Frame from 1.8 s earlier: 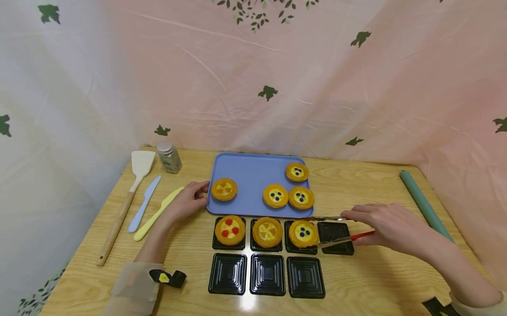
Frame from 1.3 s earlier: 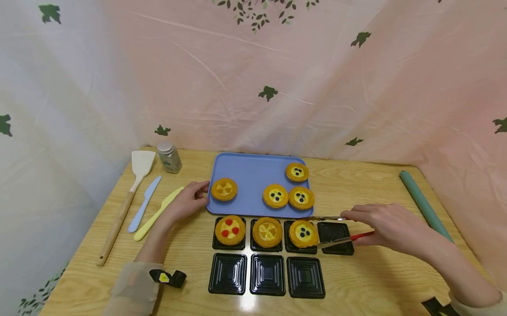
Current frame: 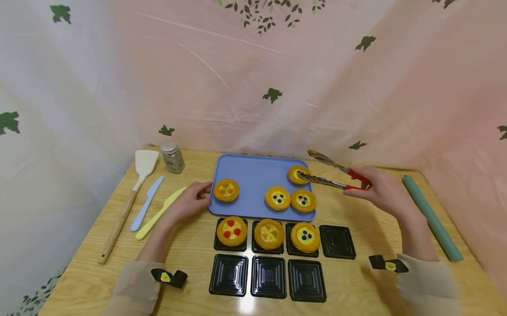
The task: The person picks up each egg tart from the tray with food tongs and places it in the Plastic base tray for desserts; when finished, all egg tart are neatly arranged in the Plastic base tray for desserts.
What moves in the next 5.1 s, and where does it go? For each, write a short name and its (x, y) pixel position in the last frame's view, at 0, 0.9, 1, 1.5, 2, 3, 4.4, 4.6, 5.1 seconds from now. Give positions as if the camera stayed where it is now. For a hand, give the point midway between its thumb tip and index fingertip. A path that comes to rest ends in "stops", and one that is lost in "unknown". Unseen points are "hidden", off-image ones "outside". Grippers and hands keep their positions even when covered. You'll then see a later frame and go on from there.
metal tongs with red handles: (337, 176) (327, 182) (327, 182) (327, 181) (324, 182) (325, 181) (326, 180) (330, 179) (353, 186)
blueberry egg tart: (299, 175) (299, 175) (299, 175) (299, 175) (300, 174) (300, 174) (301, 172) (304, 171) (321, 180)
right hand: (346, 183) (335, 187) (335, 188) (336, 187) (334, 187) (335, 186) (337, 186) (340, 185) (363, 191)

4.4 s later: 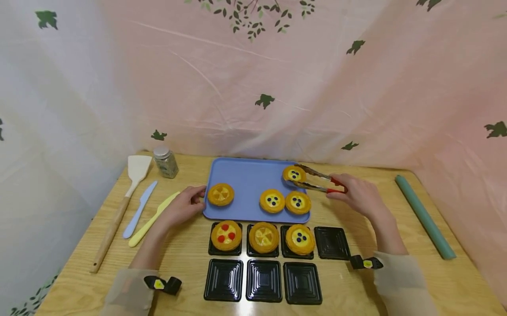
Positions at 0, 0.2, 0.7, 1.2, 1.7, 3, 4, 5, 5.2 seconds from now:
metal tongs with red handles: (319, 182) (324, 180) (346, 187) (365, 214) (374, 230) (371, 234) (371, 236) (377, 221) (355, 202)
blueberry egg tart: (294, 175) (297, 173) (314, 182) (326, 213) (336, 231) (335, 237) stops
right hand: (330, 188) (334, 186) (355, 192) (375, 218) (385, 231) (381, 234) (382, 235) (386, 221) (362, 204)

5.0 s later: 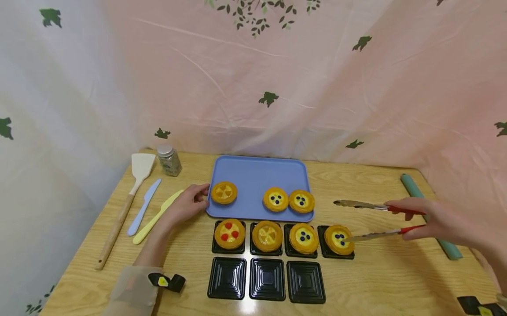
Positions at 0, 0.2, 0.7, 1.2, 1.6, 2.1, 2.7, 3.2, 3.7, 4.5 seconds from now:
metal tongs with red handles: (383, 220) (360, 201) (277, 177) (251, 187) (246, 187) (248, 188) stops
right hand: (392, 220) (367, 204) (289, 178) (259, 187) (254, 187) (257, 188) (261, 191) stops

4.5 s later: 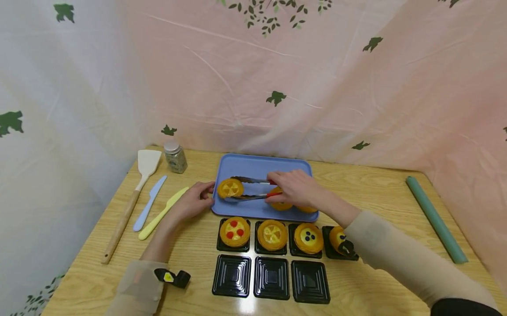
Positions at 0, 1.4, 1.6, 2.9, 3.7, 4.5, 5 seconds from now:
metal tongs with red handles: (257, 189) (281, 224) (282, 232) (270, 257) stops
egg tart with yellow fruit wedges: (231, 189) (246, 226) (245, 234) (234, 271) stops
right hand: (269, 193) (295, 228) (294, 233) (282, 258) stops

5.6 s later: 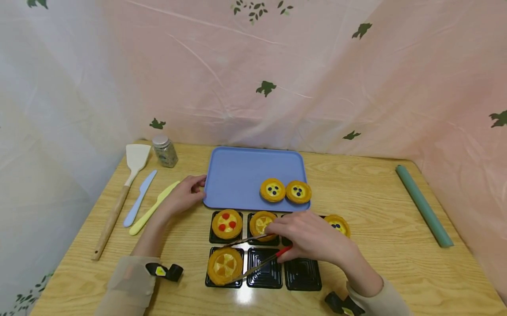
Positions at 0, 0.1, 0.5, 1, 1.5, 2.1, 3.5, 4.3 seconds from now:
metal tongs with red handles: (261, 249) (261, 249) (261, 250) (261, 250) (263, 243) (290, 193) (297, 193) (298, 194)
right hand: (272, 250) (271, 250) (273, 251) (273, 251) (275, 244) (301, 200) (309, 198) (309, 199)

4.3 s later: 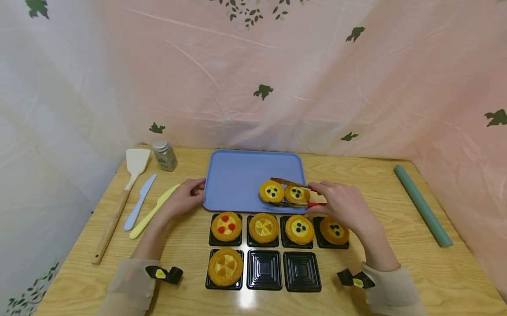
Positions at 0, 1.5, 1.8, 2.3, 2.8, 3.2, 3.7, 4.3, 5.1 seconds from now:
metal tongs with red handles: (296, 195) (295, 194) (296, 193) (300, 192) (302, 218) (303, 242) (297, 252) stops
blueberry egg tart: (272, 192) (272, 192) (271, 192) (272, 189) (267, 224) (267, 255) (265, 265) stops
right hand: (308, 200) (308, 198) (308, 198) (313, 198) (317, 221) (315, 241) (311, 249) stops

